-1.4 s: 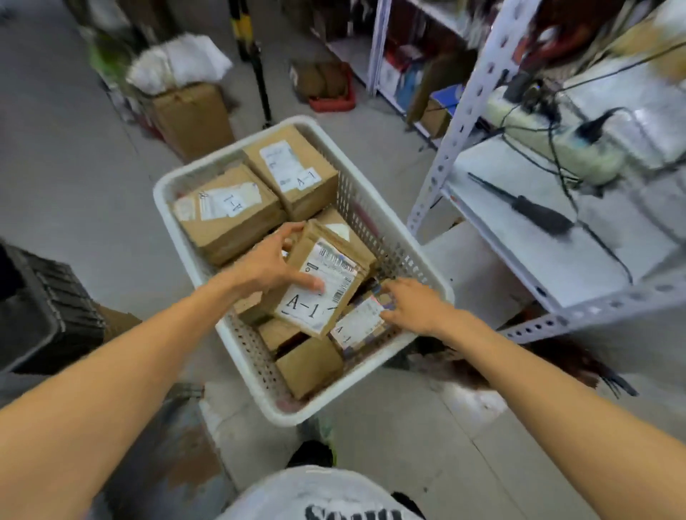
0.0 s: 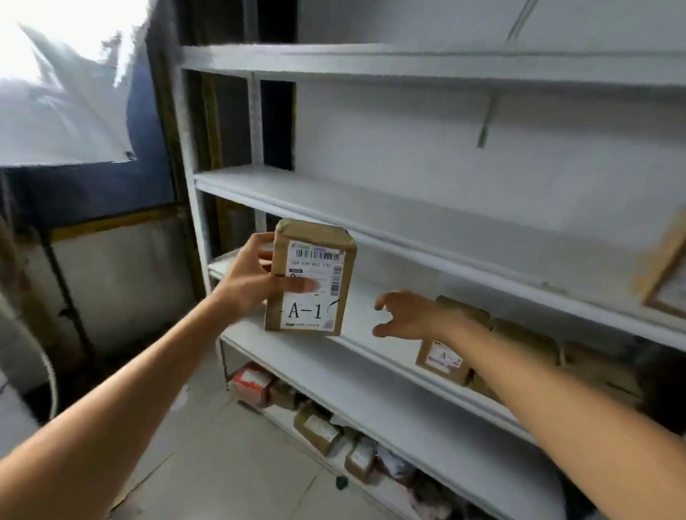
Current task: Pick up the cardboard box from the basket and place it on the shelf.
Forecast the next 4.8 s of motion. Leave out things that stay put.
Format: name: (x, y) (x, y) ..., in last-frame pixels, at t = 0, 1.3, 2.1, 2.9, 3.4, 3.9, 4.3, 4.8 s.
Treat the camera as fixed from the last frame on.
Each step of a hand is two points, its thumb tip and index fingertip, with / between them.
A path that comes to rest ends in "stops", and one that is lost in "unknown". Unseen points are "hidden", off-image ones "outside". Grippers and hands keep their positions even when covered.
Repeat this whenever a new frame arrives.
small cardboard box with A-1 label: (310, 278) (635, 245) (606, 246) hidden hidden hidden hidden hidden
left hand: (310, 288)/(287, 242) (616, 262)/(603, 234) (333, 294)/(329, 269) outside unknown
right hand: (371, 328)/(375, 304) (619, 346)/(613, 324) (378, 298)/(374, 275) outside unknown

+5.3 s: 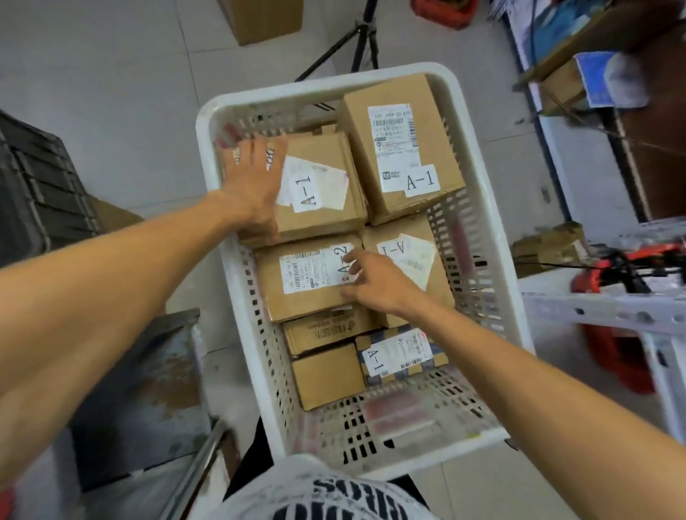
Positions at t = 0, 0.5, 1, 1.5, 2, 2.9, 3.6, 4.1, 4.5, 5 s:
A-1 cardboard box with 0180 sticker: (295, 188) (333, 265) (341, 277) (390, 277) (597, 310) outside hidden hidden hidden hidden
left hand: (278, 238)/(283, 132) (302, 260)/(304, 197) (336, 302)/(298, 270) (376, 333)/(339, 263) (566, 432)/(621, 235) outside unknown
right hand: (340, 288)/(342, 260) (342, 271)/(363, 248) (352, 301)/(369, 261) (412, 327)/(429, 272) (637, 484)/outside outside unknown

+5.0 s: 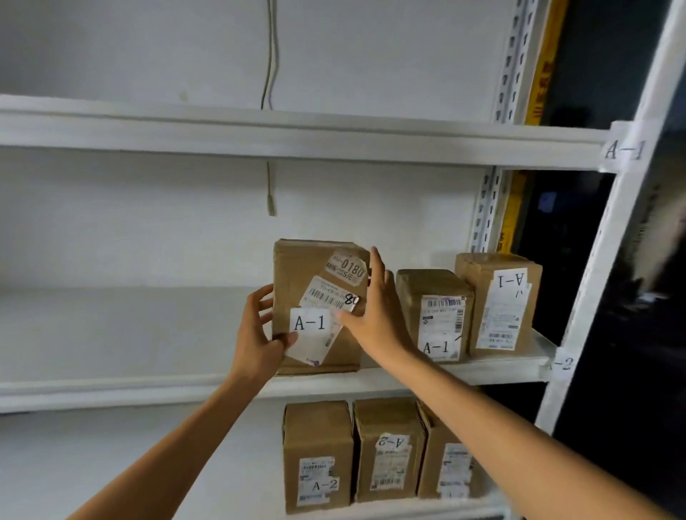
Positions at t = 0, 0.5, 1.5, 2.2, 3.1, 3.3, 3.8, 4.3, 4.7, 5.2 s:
A-1 cardboard box with 0180 sticker: (319, 307) (359, 298) hidden hidden hidden hidden hidden hidden hidden hidden
left hand: (294, 335)/(277, 289) (345, 335)/(322, 287) unknown
right hand: (338, 310)/(374, 246) (365, 300)/(369, 244) outside unknown

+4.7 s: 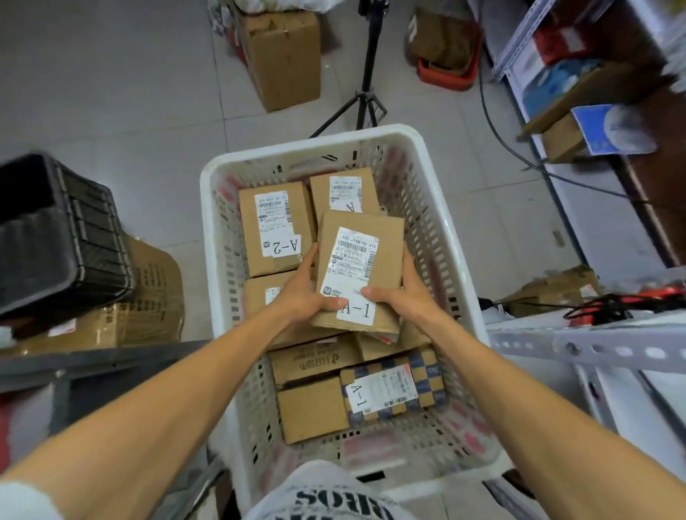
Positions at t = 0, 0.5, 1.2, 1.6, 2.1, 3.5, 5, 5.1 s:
large cardboard box with A-1 label: (359, 271) (351, 246) (445, 459) outside hidden hidden hidden hidden
left hand: (348, 307)/(316, 245) (336, 310)/(286, 201) outside/(363, 365) outside unknown
right hand: (362, 295)/(390, 243) (352, 314)/(413, 208) outside outside unknown

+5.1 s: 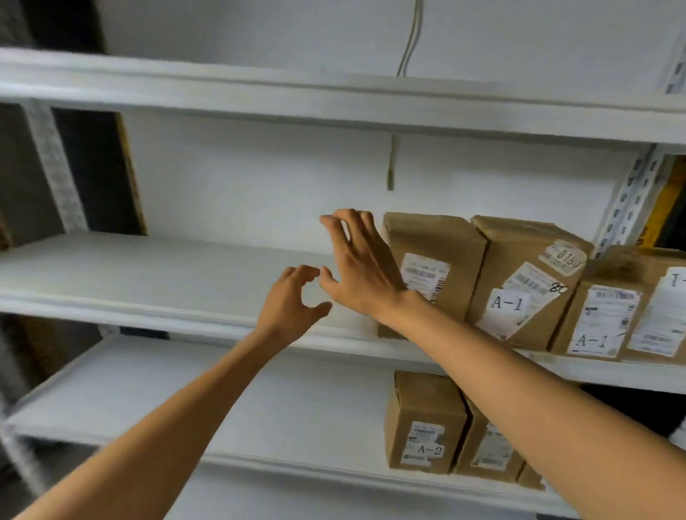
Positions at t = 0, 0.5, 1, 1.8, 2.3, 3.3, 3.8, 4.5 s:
left hand: (331, 303)/(318, 272) outside unknown
right hand: (326, 275)/(328, 230) outside unknown

